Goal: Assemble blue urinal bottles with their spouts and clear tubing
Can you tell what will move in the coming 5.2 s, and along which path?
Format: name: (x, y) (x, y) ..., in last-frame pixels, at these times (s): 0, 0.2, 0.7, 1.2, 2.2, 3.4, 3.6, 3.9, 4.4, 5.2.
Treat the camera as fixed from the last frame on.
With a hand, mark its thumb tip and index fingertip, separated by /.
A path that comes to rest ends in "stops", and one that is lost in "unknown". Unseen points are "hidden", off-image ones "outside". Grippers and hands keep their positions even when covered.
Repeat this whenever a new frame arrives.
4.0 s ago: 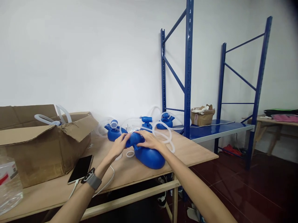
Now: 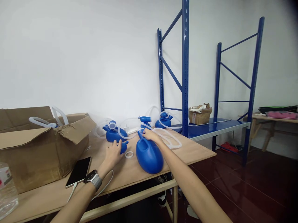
blue urinal bottle: (149, 155) (152, 156) (151, 156) (151, 157) (152, 156) (154, 154) (154, 155) (156, 155) (158, 147) (156, 147)
blue spout with handle: (122, 147) (124, 150) (128, 159) stops
clear tubing with connector cap: (167, 137) (160, 136) (158, 138) (141, 135) (157, 136) stops
white plastic ring: hidden hidden hidden hidden (130, 140) (135, 139) (135, 139) (127, 140) (123, 142) (128, 129)
left hand: (123, 152)/(121, 141) (129, 146)/(131, 136) (133, 137)/(136, 138) (126, 131)/(127, 131) (129, 145)/(130, 137) (140, 142)/(129, 143) (140, 142)/(130, 143) (132, 140)/(126, 145) (124, 138)/(120, 143) (128, 128)/(127, 130)
right hand: (143, 135)/(143, 134) (143, 138)/(142, 135) (140, 139)/(137, 134) (139, 141)/(134, 136) (139, 148)/(141, 139) (142, 153)/(141, 141) (143, 153)/(141, 142) (145, 153)/(143, 141) (147, 145)/(145, 133) (145, 137)/(146, 133)

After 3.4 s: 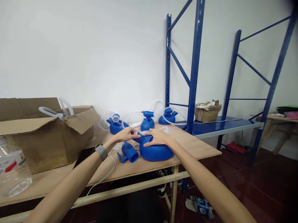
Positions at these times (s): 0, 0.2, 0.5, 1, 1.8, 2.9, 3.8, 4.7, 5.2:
blue urinal bottle: (156, 149) (156, 150) (158, 150) (160, 143) (158, 142) stops
blue spout with handle: (130, 152) (130, 152) (130, 152) (130, 152) (130, 152) (123, 151) (127, 152) (128, 155) (121, 137)
white plastic ring: (137, 133) (137, 133) (128, 134) (125, 135) (130, 123) (120, 137) (119, 149) (120, 151) (115, 138)
left hand: (142, 136)/(131, 137) (142, 137)/(131, 137) (134, 134)/(127, 138) (127, 131)/(122, 136) (130, 122)/(130, 124) (122, 141)/(119, 141) (120, 153)/(122, 143) (123, 158)/(124, 144) (120, 139)/(113, 134)
right hand: (144, 147)/(143, 135) (144, 147)/(143, 136) (147, 147)/(145, 136) (149, 139)/(148, 128) (147, 132)/(149, 128) (122, 157)/(120, 146) (124, 163)/(123, 142) (126, 159)/(126, 143) (132, 153)/(131, 151)

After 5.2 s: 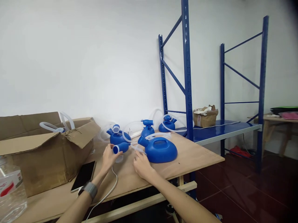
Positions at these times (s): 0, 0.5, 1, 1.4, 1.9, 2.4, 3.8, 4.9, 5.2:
blue spout with handle: (122, 148) (128, 150) stops
clear tubing with connector cap: (148, 137) (148, 137) (148, 137) (148, 137) (148, 137) (148, 137) (148, 137) (144, 136) (143, 133)
white plastic ring: hidden (132, 163) (139, 152) (139, 147) (138, 138) (142, 141) (143, 138) stops
white plastic ring: (115, 149) hidden hidden hidden (130, 154) stops
left hand: (121, 150)/(114, 146) (130, 154)/(127, 145) (140, 155)/(139, 153) (140, 151)/(137, 148) (145, 141)/(142, 137) (144, 147)/(144, 140) unknown
right hand: (134, 165)/(133, 162) (134, 167)/(129, 166) (141, 153)/(138, 154) (149, 140)/(150, 141) (157, 144)/(159, 137) (160, 142)/(157, 138) (164, 140)/(161, 138) (157, 132)/(156, 133) (160, 138)/(160, 135)

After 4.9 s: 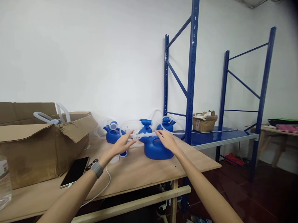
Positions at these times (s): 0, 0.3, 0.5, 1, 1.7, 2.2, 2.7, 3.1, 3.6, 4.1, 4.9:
blue urinal bottle: (158, 148) (159, 148) (158, 150) (161, 155) (163, 158) (162, 158) (163, 158) (163, 159) (163, 159) (163, 159) (158, 154)
clear tubing with connector cap: (142, 136) (142, 133) (144, 135) (148, 139) (144, 140) (150, 143) (151, 143) (126, 139) (127, 140) (126, 137) (140, 134)
left hand: (135, 140)/(134, 130) (131, 139)/(132, 130) (137, 142)/(139, 134) (140, 146)/(142, 137) (139, 146)/(142, 138) (150, 142)/(146, 141) (148, 139)/(145, 141) (148, 139)/(145, 143) (146, 140)/(144, 144) (148, 138)/(144, 136) unknown
right hand: (155, 133)/(154, 134) (158, 139)/(158, 136) (156, 140)/(157, 138) (157, 141)/(157, 139) (148, 142)/(153, 144) (147, 141)/(154, 144) (149, 145)/(152, 143) (149, 145)/(152, 144) (148, 146)/(152, 144) (148, 142)/(152, 139) (161, 118)/(161, 121)

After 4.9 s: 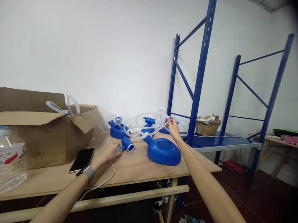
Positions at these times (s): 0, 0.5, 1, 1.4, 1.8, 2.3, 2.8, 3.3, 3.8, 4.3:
blue spout with handle: (128, 144) (128, 144) (128, 144) (126, 142) (127, 144) (127, 159) (133, 169) (137, 166) (135, 165) (131, 163)
clear tubing with connector cap: (145, 131) (144, 129) (138, 131) (138, 133) stops
white plastic ring: (131, 147) (131, 147) (131, 147) (128, 152) (124, 157) (120, 163) (122, 167) hidden hidden hidden
translucent round lid: hidden (126, 136) hidden hidden hidden (114, 161) (121, 167) (128, 156) (127, 152) (123, 153)
right hand: (166, 117)/(165, 120) (156, 122)/(158, 123) (153, 130)/(149, 130) (150, 132)/(148, 134) (151, 135)/(148, 136) (127, 166)/(124, 154) (130, 165)/(127, 156) (140, 149)/(139, 162) (141, 148)/(133, 152) (123, 179)/(128, 146)

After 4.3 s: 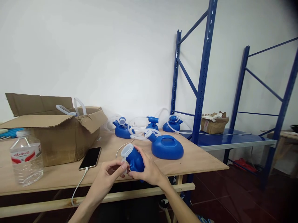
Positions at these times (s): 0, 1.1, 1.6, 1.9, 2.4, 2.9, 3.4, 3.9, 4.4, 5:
blue spout with handle: (135, 160) (133, 164) (130, 169) (129, 166) (130, 165) (130, 167) (128, 171) (102, 146) (107, 149) (116, 156)
clear tubing with connector cap: (142, 133) (142, 133) (142, 133) (142, 133) (142, 133) (142, 133) (142, 133) (140, 133) (137, 136) (135, 137)
translucent round lid: (127, 151) (124, 156) (121, 158) (122, 156) (123, 157) (122, 159) (118, 165) (86, 151) (94, 153) (104, 156)
left hand: (128, 163)/(129, 171) (128, 165)/(128, 150) (126, 165)/(127, 149) (125, 165)/(126, 148) (129, 166)/(127, 150) (129, 166)/(126, 152) (122, 176)/(124, 152) (96, 145)/(90, 144) (100, 146)/(98, 151) (109, 149)/(106, 153)
right hand: (128, 175)/(132, 145) (126, 177)/(128, 149) (120, 193)/(126, 148) (121, 186)/(127, 147) (126, 177)/(128, 147) (127, 180)/(127, 146) (122, 182)/(122, 152) (135, 143)/(135, 135) (134, 147)/(132, 147) (134, 157)/(135, 157)

